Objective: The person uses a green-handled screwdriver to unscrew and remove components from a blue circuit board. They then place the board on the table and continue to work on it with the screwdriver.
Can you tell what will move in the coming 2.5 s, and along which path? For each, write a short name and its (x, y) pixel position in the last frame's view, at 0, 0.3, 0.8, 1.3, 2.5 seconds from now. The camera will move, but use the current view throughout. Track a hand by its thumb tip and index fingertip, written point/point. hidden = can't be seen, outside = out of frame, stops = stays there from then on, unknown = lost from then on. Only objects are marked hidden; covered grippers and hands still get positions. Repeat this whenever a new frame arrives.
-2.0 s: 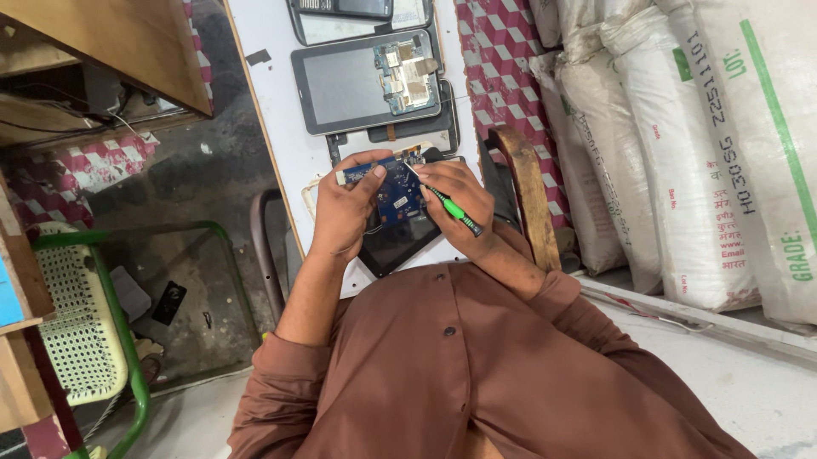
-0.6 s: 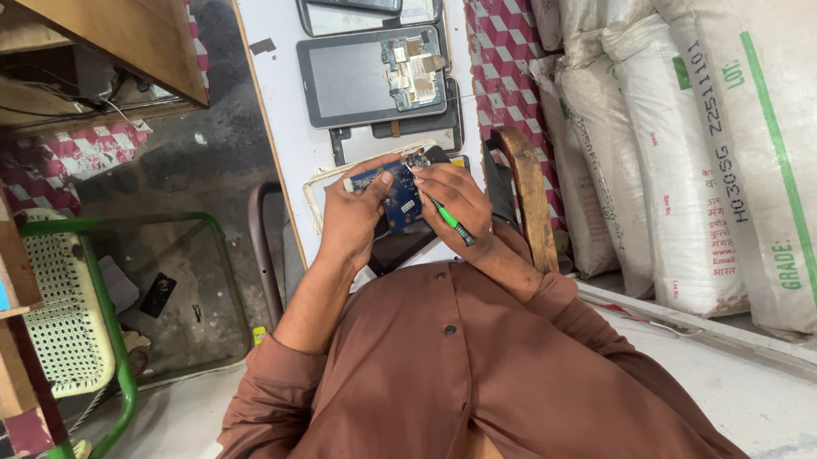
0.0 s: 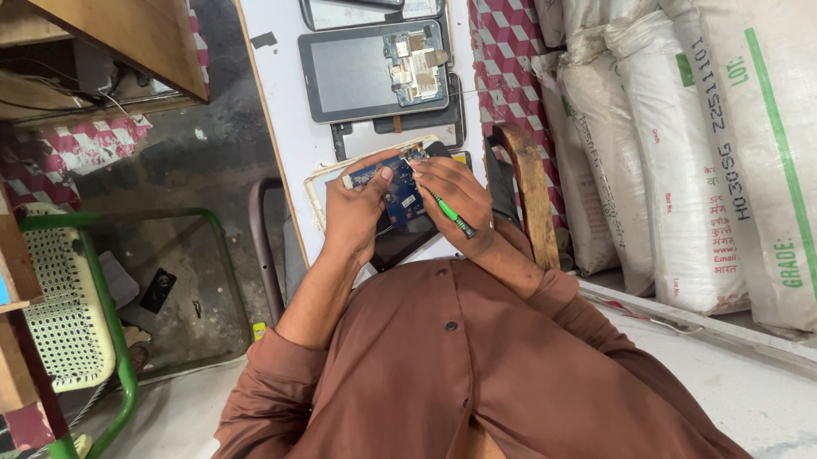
left hand: (390, 169)/(396, 153) (389, 168)/(395, 153) (390, 167)/(397, 151) (390, 168)/(396, 153) (403, 186)/(374, 169)
right hand: (422, 189)/(417, 174) (419, 187)/(414, 172) (420, 186)/(416, 171) (418, 185)/(414, 171) (428, 201)/(434, 169)

